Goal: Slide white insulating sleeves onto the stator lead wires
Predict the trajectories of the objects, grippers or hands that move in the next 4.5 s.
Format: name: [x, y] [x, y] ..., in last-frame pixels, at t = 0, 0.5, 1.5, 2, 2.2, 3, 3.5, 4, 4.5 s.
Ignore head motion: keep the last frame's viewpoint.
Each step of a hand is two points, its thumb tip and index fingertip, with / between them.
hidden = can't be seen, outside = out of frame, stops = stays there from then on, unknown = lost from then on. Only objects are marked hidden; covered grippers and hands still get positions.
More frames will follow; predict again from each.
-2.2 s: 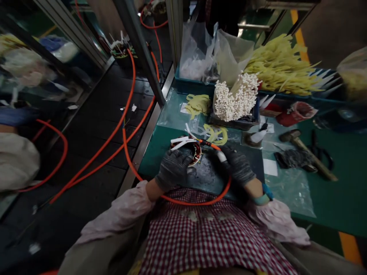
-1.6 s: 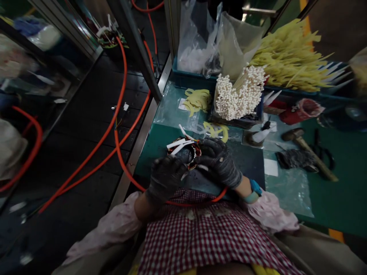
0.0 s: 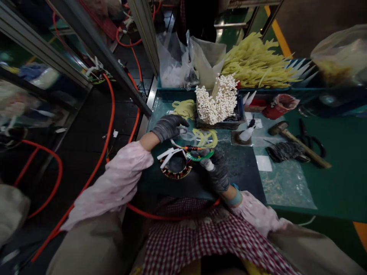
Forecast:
copper-wound stator with orange cable: [175, 163] [175, 163] [176, 164] [176, 163] [180, 168] [181, 173] [185, 174] [190, 174] [191, 170]
left hand: [185, 131]/[186, 129] [190, 131]/[186, 130] [172, 163]/[168, 146] [173, 158]/[174, 151] [170, 164]/[171, 154] [177, 192]/[171, 161] [184, 185]/[174, 161] [184, 187]/[176, 160] [194, 180]/[180, 156]
right hand: [200, 157]/[195, 154] [201, 156]/[199, 151] [199, 149]/[188, 149] [171, 176]/[168, 172] [174, 181]/[170, 176] [177, 186]/[172, 186] [187, 178]/[187, 161] [192, 188]/[189, 176] [195, 179]/[191, 166]

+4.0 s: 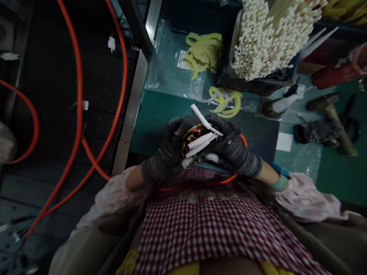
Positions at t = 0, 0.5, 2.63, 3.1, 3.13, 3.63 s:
copper-wound stator with orange cable: [200, 143] [202, 138] [193, 125] stops
thin white binding string: hidden hidden [223, 141] [208, 147] [205, 142] [199, 118]
left hand: [191, 156]/[190, 123] [206, 150]/[196, 119] [197, 142]/[198, 136] [196, 144]/[196, 136] [196, 144]/[197, 136] [197, 142]/[201, 135]
right hand: [201, 158]/[198, 145] [206, 149]/[203, 135] [273, 122]/[261, 123] [224, 171]/[211, 169] [218, 164]/[208, 161] [197, 123]/[193, 129]

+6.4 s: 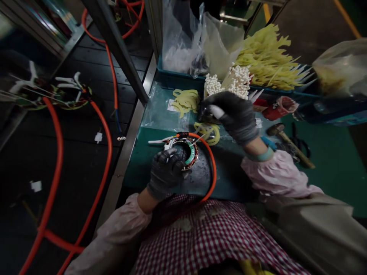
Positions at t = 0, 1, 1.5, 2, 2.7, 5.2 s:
thin white binding string: [201, 137] [201, 176] [189, 154] [187, 157] [189, 169] hidden
small white glue bottle: [249, 133] [249, 133] [249, 133] [249, 133] [249, 133] [257, 134]
left hand: [188, 167]/[183, 164] [188, 169]/[185, 165] [189, 169]/[188, 163] [188, 171]/[186, 165] [189, 169]/[188, 162] [178, 143]/[175, 140]
right hand: [210, 103]/[207, 100] [224, 187]/[211, 194] [189, 170]/[189, 156] [187, 155]/[185, 150] [187, 161]/[184, 158] [248, 136]/[252, 135]

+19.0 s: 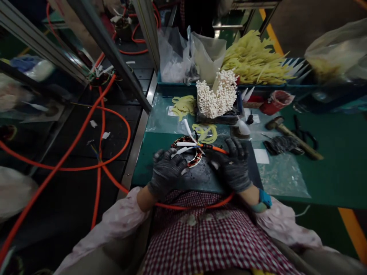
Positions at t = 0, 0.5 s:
left hand: [185, 164]/[186, 160] [208, 165]/[216, 159]
right hand: [211, 157]/[210, 150] [225, 177]/[215, 167]

